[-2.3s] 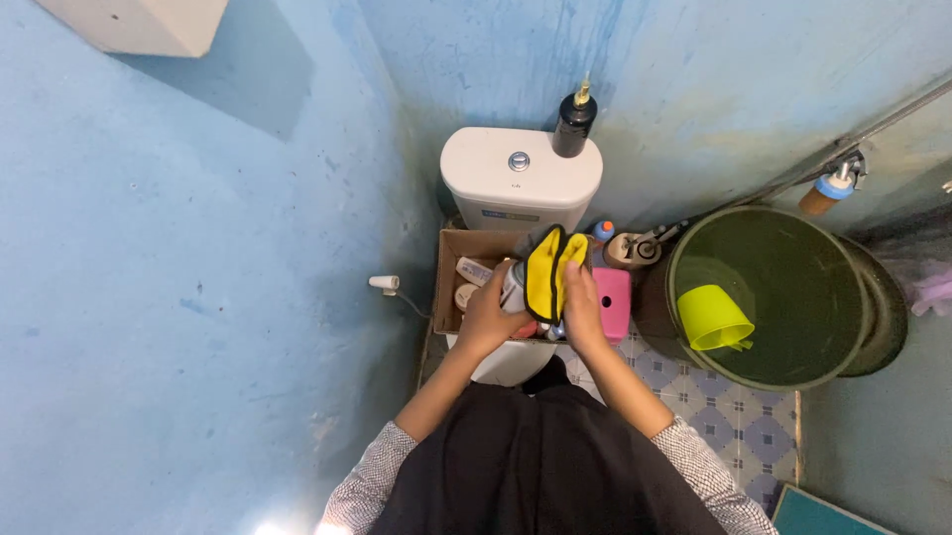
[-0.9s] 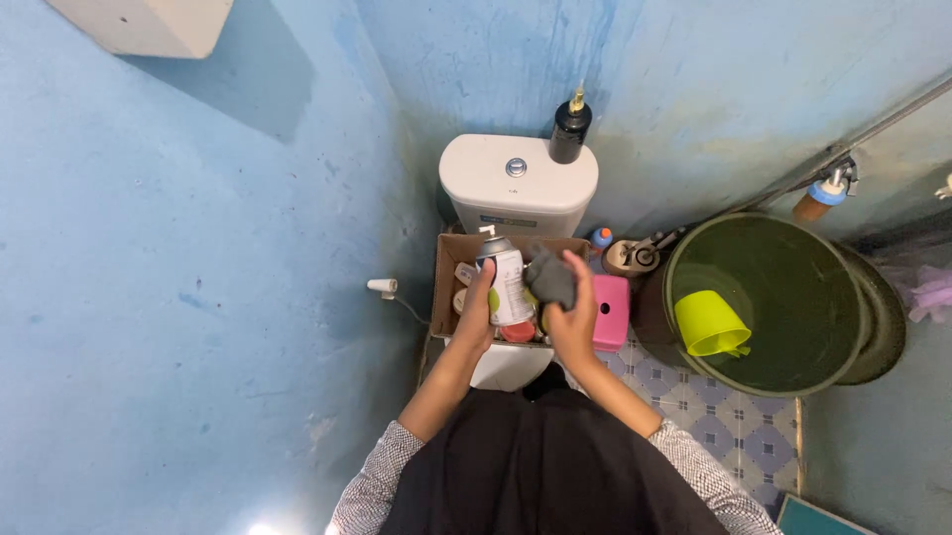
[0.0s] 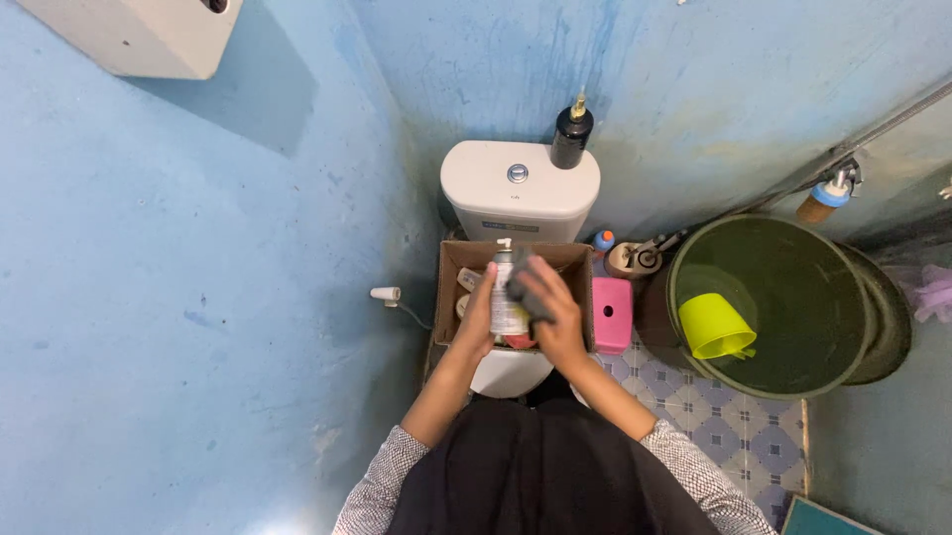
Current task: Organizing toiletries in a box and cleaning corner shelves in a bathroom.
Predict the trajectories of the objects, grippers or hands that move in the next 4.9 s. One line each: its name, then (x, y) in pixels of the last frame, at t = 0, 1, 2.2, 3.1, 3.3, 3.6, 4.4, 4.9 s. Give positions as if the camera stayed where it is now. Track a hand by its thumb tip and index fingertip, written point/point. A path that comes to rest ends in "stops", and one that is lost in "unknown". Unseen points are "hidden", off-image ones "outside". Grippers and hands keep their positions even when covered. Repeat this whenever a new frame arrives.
gray and yellow cleaning cloth: (530, 291) (507, 309) (524, 293) (531, 308) (521, 303) (546, 294) (521, 328) (535, 304)
white aerosol spray can: (506, 291) (499, 269) (504, 284) (508, 275) (511, 268) (516, 283) stops
left hand: (488, 270)/(508, 269) (470, 261)/(504, 260) (494, 276)/(511, 270) (482, 262)/(501, 252) (490, 267)/(519, 264) stops
right hand: (534, 315)/(513, 279) (520, 337)/(493, 303) (533, 324)/(513, 287) (547, 336)/(527, 293) (539, 332)/(513, 293) (553, 317)/(541, 280) (526, 349)/(510, 314) (549, 336)/(525, 296)

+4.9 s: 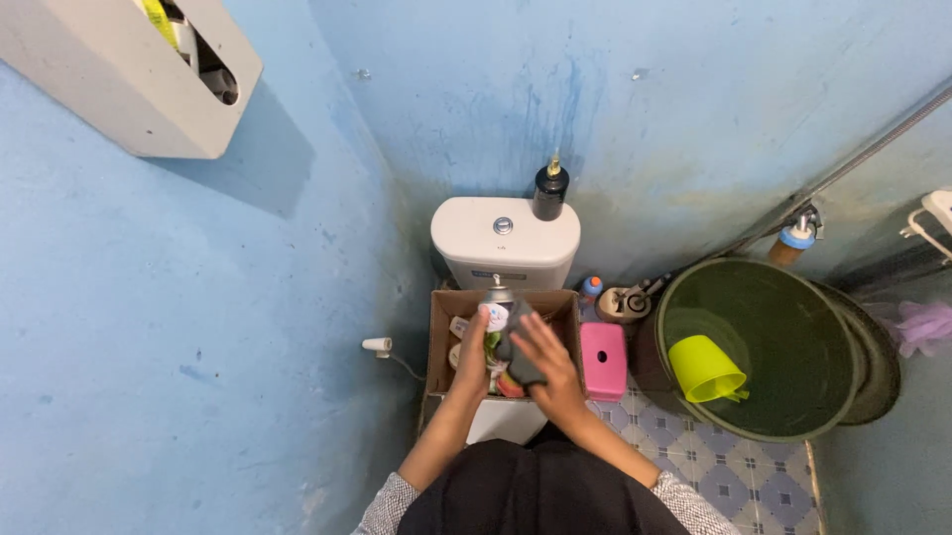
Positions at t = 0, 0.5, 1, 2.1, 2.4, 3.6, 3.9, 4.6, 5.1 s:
gray and yellow cleaning cloth: (522, 342) (525, 321) (518, 337) (501, 362) (525, 329) (524, 340) (522, 351) (514, 352) (544, 325)
white aerosol spray can: (497, 320) (501, 329) (494, 322) (483, 310) (499, 339) (499, 339) (495, 318) (485, 326) (496, 333)
left hand: (479, 310)/(501, 310) (481, 305)/(504, 302) (477, 309)/(501, 305) (468, 311)/(493, 314) (486, 321)/(502, 310) (490, 321)/(505, 312) (485, 317)/(500, 313) (472, 318)/(492, 315) (497, 334)/(495, 314)
right hand: (538, 373)/(511, 334) (536, 345)/(512, 302) (528, 368)/(503, 328) (503, 385)/(479, 357) (541, 363)/(513, 322) (532, 369)/(509, 336) (524, 381)/(503, 346) (525, 381)/(498, 348) (553, 349)/(533, 312)

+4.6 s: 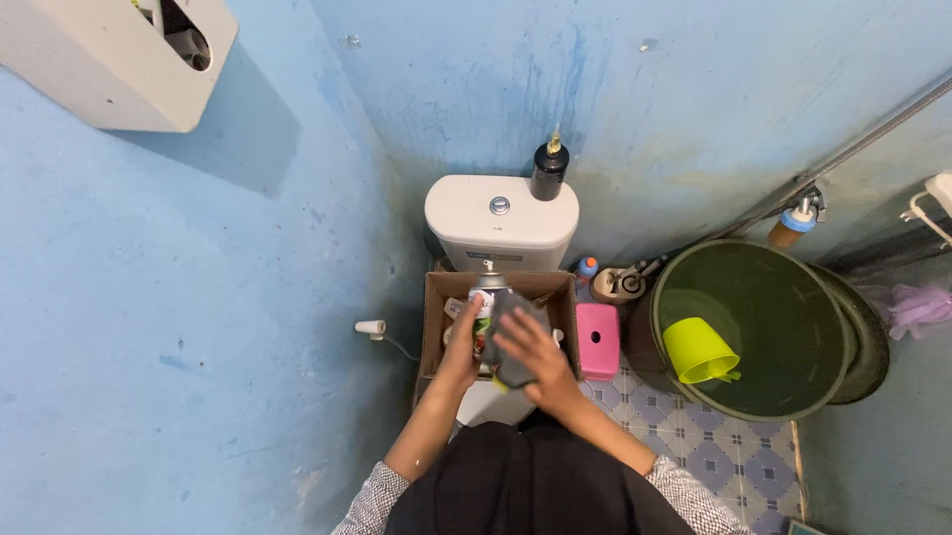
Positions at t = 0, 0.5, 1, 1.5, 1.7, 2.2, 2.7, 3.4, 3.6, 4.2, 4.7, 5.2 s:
gray and yellow cleaning cloth: (515, 337) (545, 311) (528, 324) (517, 340) (562, 316) (527, 322) (535, 327) (540, 326) (540, 325) (507, 312) (507, 322) (496, 319)
white aerosol spray can: (485, 309) (496, 317) (496, 311) (495, 305) (486, 312) (479, 323) (486, 323) (498, 319) (493, 316) (474, 298) (475, 296) (480, 286)
left hand: (473, 300)/(493, 298) (498, 318)/(496, 297) (512, 330)/(501, 290) (494, 327)/(495, 287) (506, 336)/(483, 287) (497, 349)/(494, 303) (509, 343)/(483, 296) (522, 345)/(497, 291) (517, 340)/(491, 288) (495, 314)/(471, 276) (482, 307)/(476, 284) (473, 302)/(490, 288)
right hand: (524, 367)/(499, 333) (553, 336)/(536, 298) (552, 349)/(523, 317) (525, 358)/(502, 339) (573, 342)/(550, 309) (541, 335)/(514, 306) (541, 310)/(530, 306) (536, 310)/(525, 309) (532, 311)/(524, 312) (511, 334)/(504, 287) (524, 349)/(504, 297) (505, 354)/(484, 313)

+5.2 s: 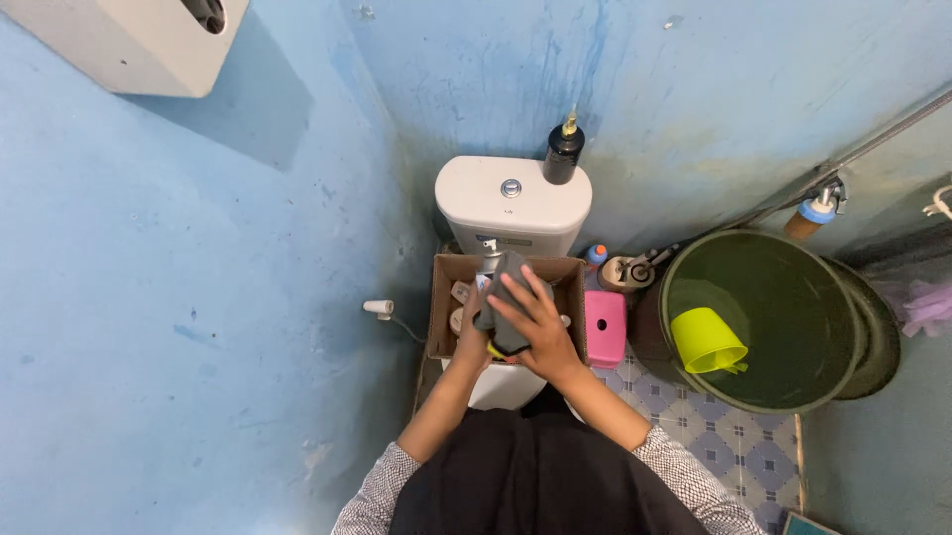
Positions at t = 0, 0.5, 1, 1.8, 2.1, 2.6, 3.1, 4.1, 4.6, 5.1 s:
gray and yellow cleaning cloth: (506, 302) (505, 310) (541, 285) (510, 311) (530, 291) (515, 301) (590, 287) (725, 351) (747, 363) (661, 306)
white aerosol spray can: (488, 269) (487, 262) (503, 296) (497, 266) (502, 299) (496, 274) (487, 266) (444, 172) (445, 164) (454, 181)
left hand: (482, 285)/(498, 271) (471, 283)/(496, 276) (481, 281)/(499, 274) (478, 281)/(501, 273) (493, 286)/(502, 277) (483, 285)/(498, 275) (497, 267)/(479, 240) (460, 179)/(431, 161) (461, 176)/(426, 153) (479, 301)/(463, 283)
right hand: (515, 337)/(494, 295) (511, 341)/(493, 300) (540, 314)/(524, 276) (512, 334)/(499, 302) (529, 307)/(521, 271) (512, 330)/(498, 296) (612, 276)/(601, 278) (753, 350)/(747, 349) (777, 358)/(774, 351) (686, 299)/(681, 299)

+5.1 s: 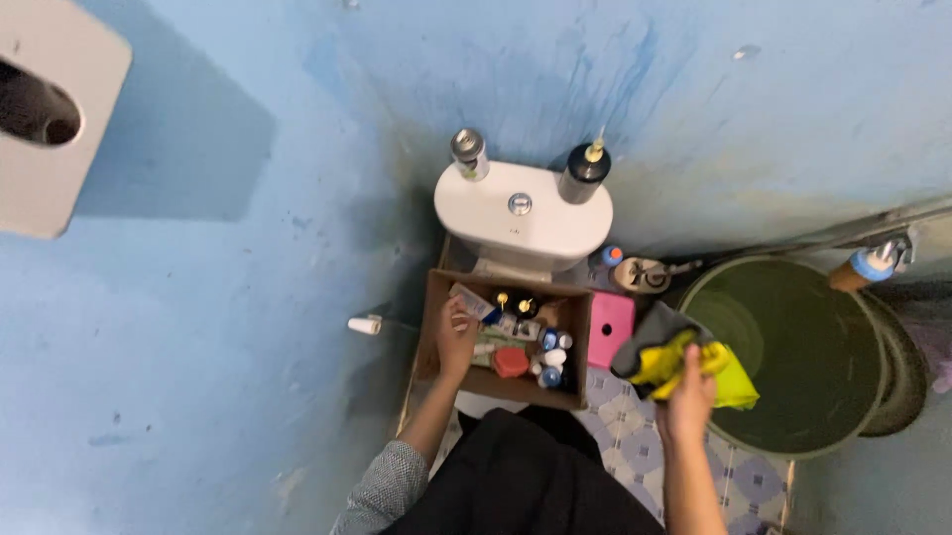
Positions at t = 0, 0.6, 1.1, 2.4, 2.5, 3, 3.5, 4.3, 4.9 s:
gray and yellow cleaning cloth: (666, 354) (568, 389) (599, 417) (630, 456) (630, 458) (635, 475) (628, 470) (623, 456) (542, 399)
round white-lidded jar: (449, 361) (449, 361) (449, 361) (449, 361) (449, 361) (449, 361) (462, 363) (464, 361) (525, 437)
left hand: (476, 316)/(461, 295) (425, 381)/(420, 362) (451, 383)/(450, 365) (491, 387)/(489, 366) (492, 382)/(487, 360) (494, 356)/(490, 352) (470, 382)/(448, 347) (470, 381)/(454, 348) (519, 430)/(512, 359)
right hand: (695, 353)/(690, 349) (591, 379)/(582, 376) (625, 411)/(616, 407) (657, 455)/(648, 450) (657, 457)/(648, 453) (660, 475)/(651, 470) (654, 472)/(643, 468) (650, 460)/(643, 454) (558, 382)/(530, 367)

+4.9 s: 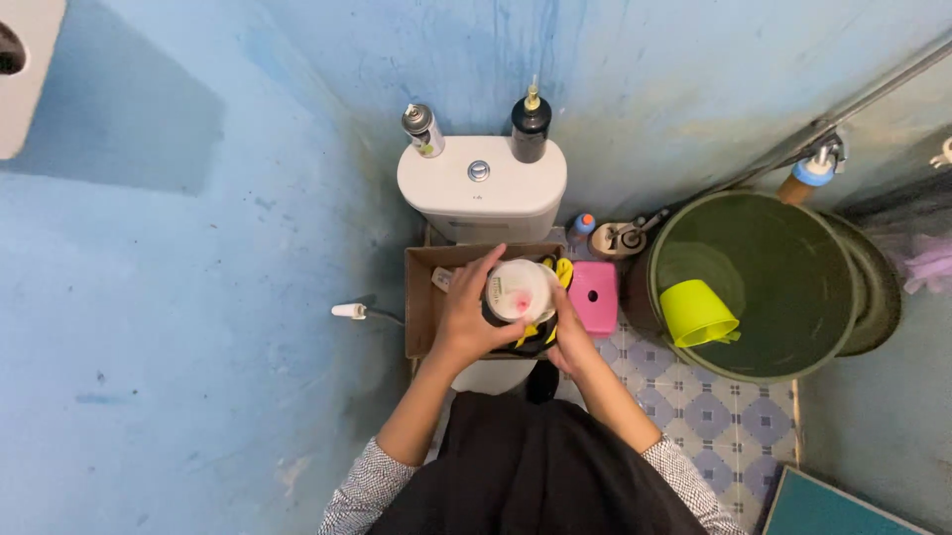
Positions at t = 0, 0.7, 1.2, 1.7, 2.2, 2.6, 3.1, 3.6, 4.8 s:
gray and yellow cleaning cloth: (547, 305) (586, 276) (502, 281) (577, 284) (520, 288) (518, 312) (547, 283) (546, 301) (508, 303)
round white-lidded jar: (518, 291) (507, 283) (497, 296) (486, 309) (492, 315) (489, 315) (496, 313) (513, 324) hidden
left hand: (523, 320)/(504, 250) (537, 303)/(492, 244) (511, 314)/(482, 251) (521, 323)/(479, 265) (530, 330)/(494, 271) (523, 331)/(491, 270) (523, 318)/(482, 268) (534, 331)/(497, 273) (525, 337)/(493, 274)
right hand: (560, 285)/(531, 278) (564, 273)/(572, 268) (497, 316)/(486, 291) (578, 277)/(569, 257) (528, 312)/(518, 275) (529, 328)/(523, 293) (563, 302)/(548, 274) (546, 305)/(539, 276) (510, 326)/(501, 290)

